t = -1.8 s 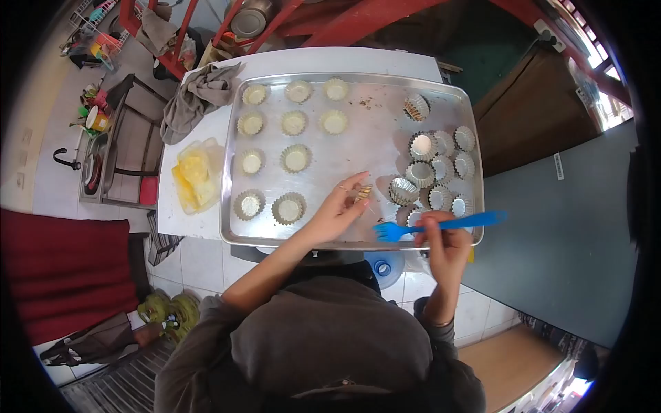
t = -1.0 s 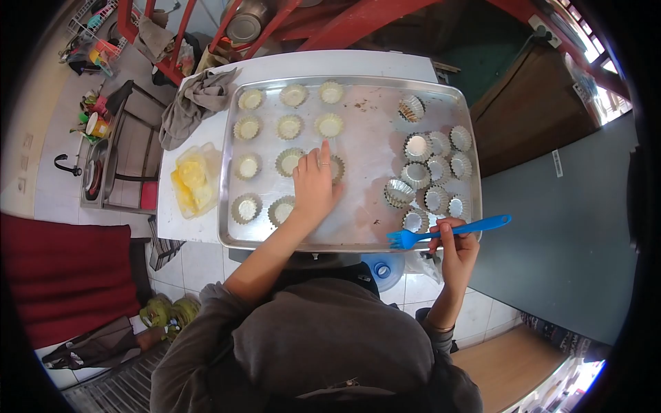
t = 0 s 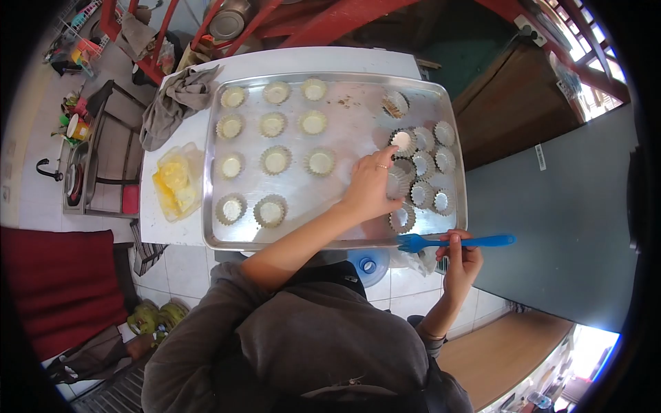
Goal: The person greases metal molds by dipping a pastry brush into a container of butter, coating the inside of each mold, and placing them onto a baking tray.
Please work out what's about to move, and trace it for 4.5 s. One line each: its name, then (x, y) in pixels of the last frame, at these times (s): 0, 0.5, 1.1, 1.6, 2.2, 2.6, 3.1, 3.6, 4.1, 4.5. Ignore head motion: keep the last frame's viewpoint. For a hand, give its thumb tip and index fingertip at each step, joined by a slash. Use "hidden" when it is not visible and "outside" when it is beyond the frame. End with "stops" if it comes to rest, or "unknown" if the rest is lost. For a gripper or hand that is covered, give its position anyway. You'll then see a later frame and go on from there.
blue silicone pastry brush: (456, 243) (343, 167) (162, 182) (157, 180) (158, 175) (133, 205) (119, 229) (110, 228) (106, 231) (94, 209)
fluted metal tart mold: (398, 182) (159, 232) (147, 223) (140, 222) (117, 221) (116, 217) (113, 219) (105, 219) (102, 218) (100, 224)
left hand: (399, 198)/(395, 145) (179, 233)/(136, 217) (168, 230)/(138, 214) (162, 231)/(138, 210) (139, 230)/(116, 207) (147, 226)/(115, 195) (146, 231)/(111, 202) (137, 228)/(103, 203) (135, 227)/(101, 206) (134, 234)/(100, 216)
right hand: (456, 237)/(451, 232) (362, 155)/(342, 158) (155, 185)/(160, 186) (151, 179)/(155, 183) (159, 163)/(158, 167) (129, 204)/(129, 202) (119, 230)/(112, 228) (110, 231)/(104, 227) (106, 232)/(102, 228) (94, 213)/(95, 217)

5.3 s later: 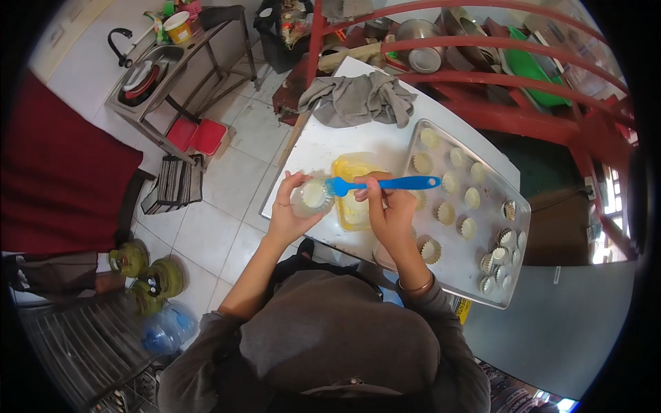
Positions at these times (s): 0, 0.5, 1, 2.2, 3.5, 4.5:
blue silicone pastry brush: (382, 185) (332, 183) (327, 195) (354, 219) (426, 243) (445, 228)
fluted metal tart mold: (314, 195) (297, 203) (296, 200) (318, 192) (366, 215) (360, 211)
left hand: (323, 210)/(300, 173) (303, 223)/(295, 187) (303, 215)/(290, 187) (332, 208)/(303, 175) (361, 234)/(371, 194) (360, 235)/(367, 192)
right hand: (369, 183)/(362, 182) (323, 184)/(319, 185) (316, 194)/(316, 189) (345, 217)/(345, 203) (403, 241)/(401, 232) (416, 233)/(414, 226)

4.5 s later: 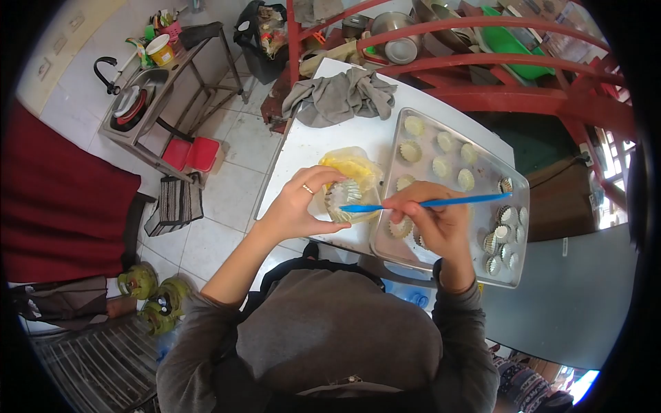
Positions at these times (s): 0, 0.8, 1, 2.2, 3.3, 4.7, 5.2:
blue silicone pastry brush: (426, 203) (389, 191) (400, 205) (398, 214) (430, 218) (403, 258) (413, 238)
fluted metal tart mold: (343, 199) (324, 206) (323, 210) (330, 209) (340, 198) (357, 206) (359, 204)
left hand: (346, 223)/(346, 180) (335, 234)/(318, 180) (304, 221)/(329, 190) (293, 185)/(346, 193) (332, 230)/(339, 150) (331, 193)/(367, 174) (335, 186)/(365, 172)
right hand: (397, 212)/(394, 205) (384, 189)/(371, 189) (382, 202)/(375, 197) (368, 222)/(369, 207) (415, 213)/(403, 214) (384, 256)/(383, 244) (393, 234)/(390, 220)

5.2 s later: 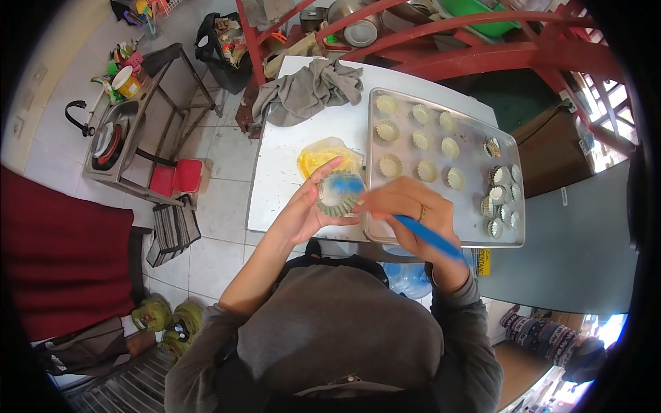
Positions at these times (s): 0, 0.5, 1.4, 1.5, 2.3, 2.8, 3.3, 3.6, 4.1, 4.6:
blue silicone pastry brush: (398, 217) (422, 222) (529, 238) (538, 235) (533, 233) (539, 232) (536, 230) (532, 219) (528, 220) (549, 215)
fluted metal tart mold: (340, 193) (373, 188) (487, 199) (494, 205) (501, 212) (499, 207) (491, 208) (489, 205) (479, 204) (484, 206)
left hand: (310, 180)/(340, 160) (350, 172)/(379, 174) (489, 199)/(475, 167) (496, 204)/(483, 170) (504, 221)/(489, 179) (504, 215)/(485, 173) (492, 214)/(478, 174) (489, 199)/(479, 184) (470, 190)/(477, 193) (470, 192)/(489, 193)
right hand: (377, 217)/(369, 204) (402, 220)/(402, 205) (517, 242)/(517, 238) (527, 231)/(529, 226) (527, 228)/(527, 225) (528, 226)/(528, 223) (526, 228)/(525, 224) (524, 214)/(525, 210) (525, 213)/(526, 209) (534, 216)/(536, 210)

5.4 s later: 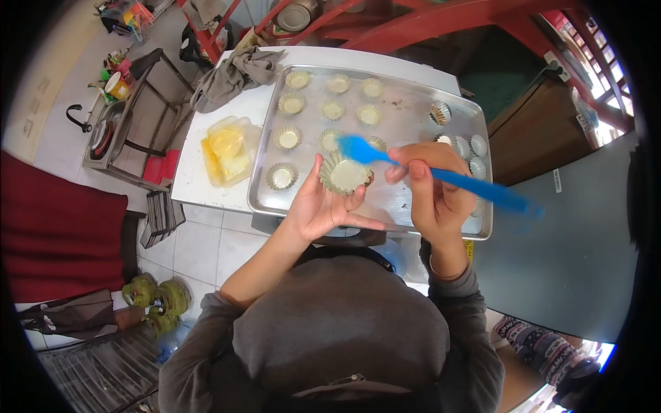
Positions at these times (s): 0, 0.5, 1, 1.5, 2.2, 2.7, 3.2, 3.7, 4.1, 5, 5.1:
blue silicone pastry brush: (439, 173) (400, 218) (396, 215) (396, 184) (499, 201) (517, 222) (525, 209) (222, 137) (219, 141) (212, 150) (207, 154)
fluted metal tart mold: (345, 172) (337, 171) (342, 156) (347, 159) (368, 194) (360, 184) stops
fluted metal tart mold: (426, 182) (426, 182) (426, 182) (426, 182) (426, 182) (430, 183) (398, 160) (176, 186) (185, 176) stops
left hand: (310, 154)/(361, 156) (298, 176)/(336, 126) (319, 157)/(337, 123) (319, 149)/(348, 147) (374, 184)/(374, 183) (423, 200)/(427, 166) (408, 177)/(396, 138) (183, 190)/(166, 181) (192, 188)/(176, 166) (187, 184)/(174, 162) (187, 185)/(174, 163)
right hand: (392, 173)/(391, 159) (377, 212)/(372, 211) (379, 212)/(372, 207) (382, 169)/(375, 164) (502, 198)/(496, 192) (523, 221)/(518, 215) (534, 209)/(527, 201) (213, 140)/(217, 143) (210, 143)/(212, 146) (202, 154)/(207, 153) (200, 156)/(205, 155)

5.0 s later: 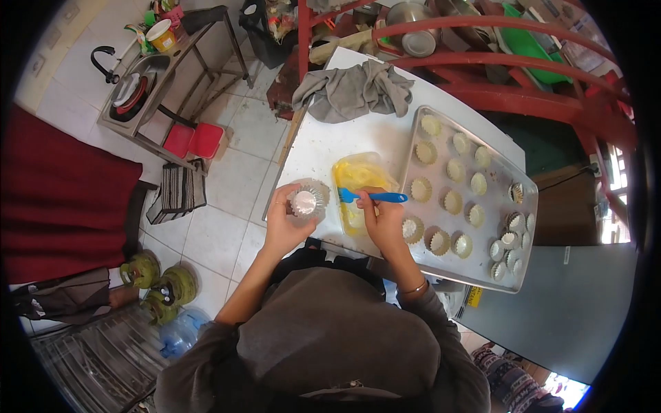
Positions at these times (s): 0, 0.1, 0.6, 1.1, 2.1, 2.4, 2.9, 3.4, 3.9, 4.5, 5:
blue silicone pastry brush: (372, 196) (364, 198) (422, 207) (436, 255) (442, 246) (407, 198) (363, 195) (390, 188) (423, 212) (478, 282) (522, 281)
fluted metal tart mold: (304, 202) (304, 204) (342, 209) (385, 225) (395, 228) (313, 213) (309, 203) (310, 199) (357, 208) (449, 247) (494, 268)
left hand: (310, 217)/(297, 186) (311, 219)/(299, 187) (347, 228)/(346, 184) (378, 239)/(389, 200) (385, 244)/(391, 204) (319, 231)/(300, 192) (320, 224)/(299, 187) (315, 219)/(301, 189) (354, 229)/(353, 191) (429, 264)/(439, 229) (473, 285)/(481, 246)
right hand: (359, 196)/(359, 194) (355, 199)/(357, 196) (424, 200)/(410, 199) (416, 250)/(416, 243) (423, 240)/(423, 232) (396, 195)/(389, 193) (355, 194)/(355, 192) (383, 182)/(376, 184) (413, 207)/(407, 204) (464, 276)/(467, 270) (513, 275)/(512, 271)

